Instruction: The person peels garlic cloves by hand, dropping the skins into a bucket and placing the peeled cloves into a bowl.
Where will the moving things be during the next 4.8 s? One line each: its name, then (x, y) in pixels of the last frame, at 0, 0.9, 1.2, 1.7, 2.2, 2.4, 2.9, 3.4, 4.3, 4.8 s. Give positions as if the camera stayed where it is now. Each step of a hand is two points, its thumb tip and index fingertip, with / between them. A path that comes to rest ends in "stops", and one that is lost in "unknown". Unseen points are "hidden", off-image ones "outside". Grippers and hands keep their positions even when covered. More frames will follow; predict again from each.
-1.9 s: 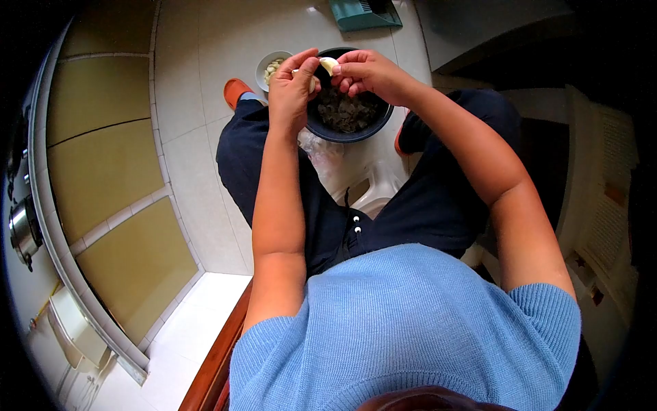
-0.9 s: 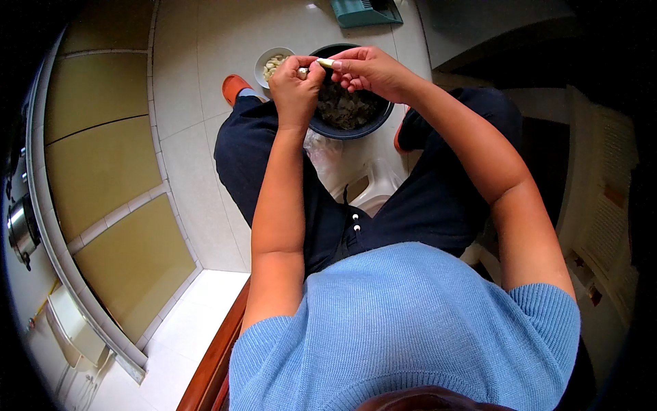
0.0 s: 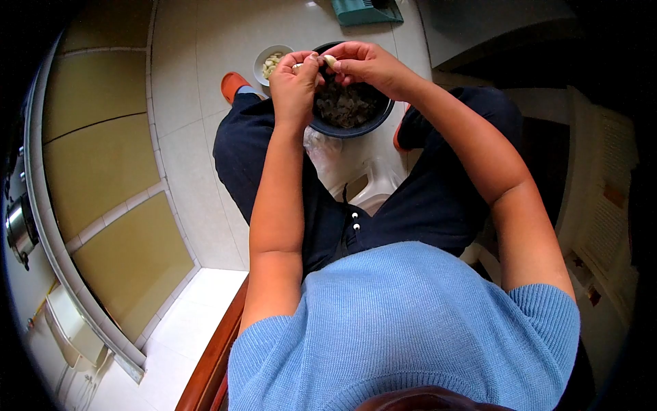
whitish garlic clove: (297, 68) (310, 77) (308, 77) (315, 77) (313, 75) (310, 74) (295, 71) (304, 78) stops
left hand: (315, 56)/(317, 55) (331, 73)/(323, 72) (331, 69)/(326, 66) (330, 71)/(327, 66) (328, 68)/(322, 68) (328, 69)/(324, 71) (311, 66)/(308, 68) (325, 74)/(319, 76) (329, 73)/(329, 73) (324, 70)/(325, 70)
right hand: (333, 64)/(322, 59) (342, 53)/(328, 50) (342, 53)/(328, 52) (338, 56)/(328, 53) (337, 58)/(328, 57) (336, 58)/(327, 58) (336, 68)/(328, 63) (339, 59)/(328, 55) (337, 62)/(324, 60) (336, 66)/(324, 61)

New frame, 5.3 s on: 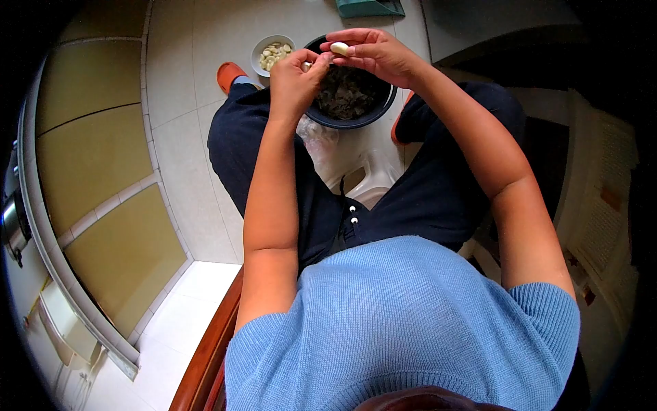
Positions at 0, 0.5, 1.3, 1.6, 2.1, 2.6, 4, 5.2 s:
pale garlic clove: (340, 48) (337, 51) (334, 63) (335, 55) (336, 56) (336, 51) (335, 58) (336, 50)
left hand: (327, 59)/(322, 65) (328, 55)/(323, 50) (330, 61)/(327, 63) (328, 56)/(326, 55) (326, 55)/(324, 55) (320, 58)/(320, 59) (337, 61)/(330, 64) (316, 52)/(315, 53)
right hand: (345, 48)/(327, 38) (344, 47)/(329, 47) (338, 58)/(325, 59) (340, 51)/(325, 49) (343, 49)/(326, 49) (344, 46)/(327, 44) (339, 53)/(335, 54) (344, 44)/(333, 42)

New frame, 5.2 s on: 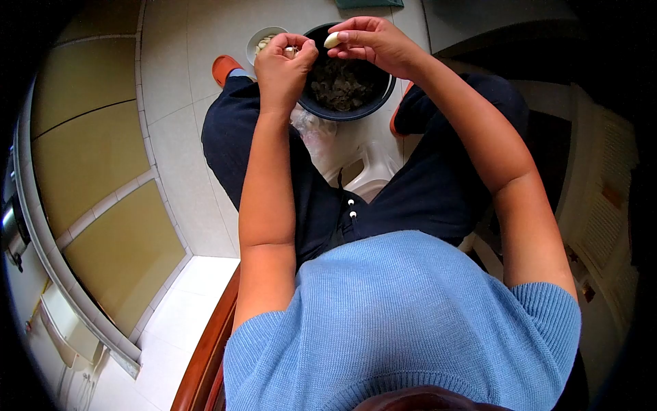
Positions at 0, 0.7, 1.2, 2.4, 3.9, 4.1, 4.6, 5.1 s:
pale garlic clove: (333, 40) (336, 54) (333, 49) (332, 47) (329, 42) stops
whitish garlic clove: (291, 51) (306, 59) (302, 58) (299, 52) stops
left hand: (312, 43)/(310, 44) (332, 58)/(328, 60) (331, 52)/(328, 55) (319, 49)/(315, 50) (322, 47)/(322, 46) stops
right hand: (341, 34)/(330, 32) (336, 47)/(326, 47) (336, 43)/(325, 40) (337, 41)/(325, 38) (338, 37)/(328, 37) (338, 37)/(327, 35) (339, 35)/(325, 37) (333, 37)/(320, 44)

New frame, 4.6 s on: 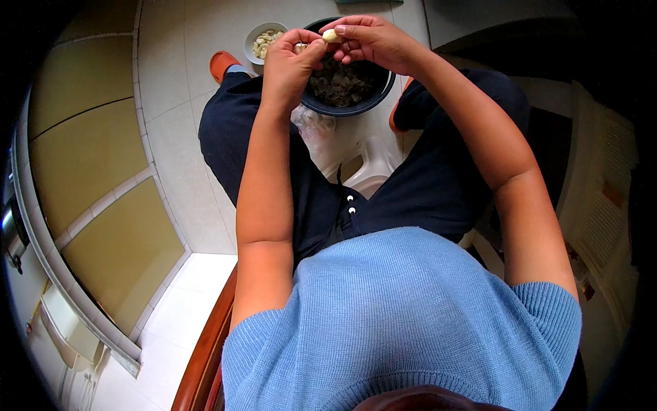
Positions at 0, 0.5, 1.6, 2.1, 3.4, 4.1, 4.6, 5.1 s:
whitish garlic clove: (300, 47) (298, 46) (303, 49) (303, 50) hidden (215, 32) (275, 153) (319, 112)
black plastic bucket: (346, 68) (346, 68) (346, 68) (346, 68) (336, 60) (340, 66) (353, 88) (353, 115)
left hand: (325, 42)/(324, 41) (322, 41)/(323, 40) (326, 45)/(320, 51) (333, 47)/(323, 53) (258, 42)/(260, 46) (208, 20)/(212, 21) (267, 133)/(272, 125) (313, 111)/(318, 93)
right hand: (338, 30)/(323, 32) (332, 32)/(319, 40) (342, 25)/(327, 28) (346, 16)/(336, 25) (339, 85)/(341, 80) (367, 115)/(362, 109) (369, 136)/(365, 134) (351, 147)/(343, 134)

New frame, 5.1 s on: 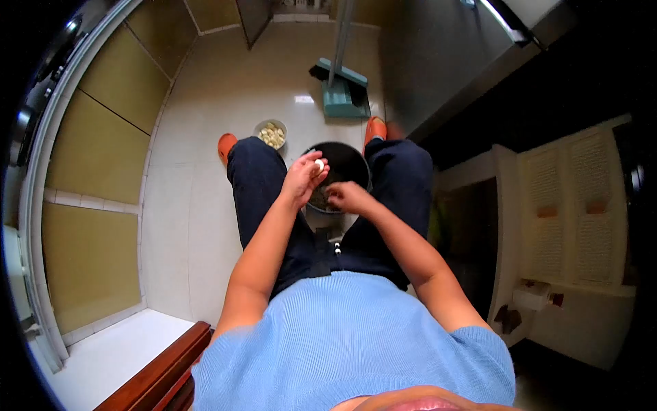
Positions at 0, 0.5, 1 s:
whitish garlic clove: (319, 165) (330, 172) (340, 165)
left hand: (317, 163)/(320, 154) (327, 164)/(331, 162) (336, 168)/(338, 166)
right hand: (332, 200)/(327, 192) (337, 166)/(332, 170) (343, 162)/(336, 160)

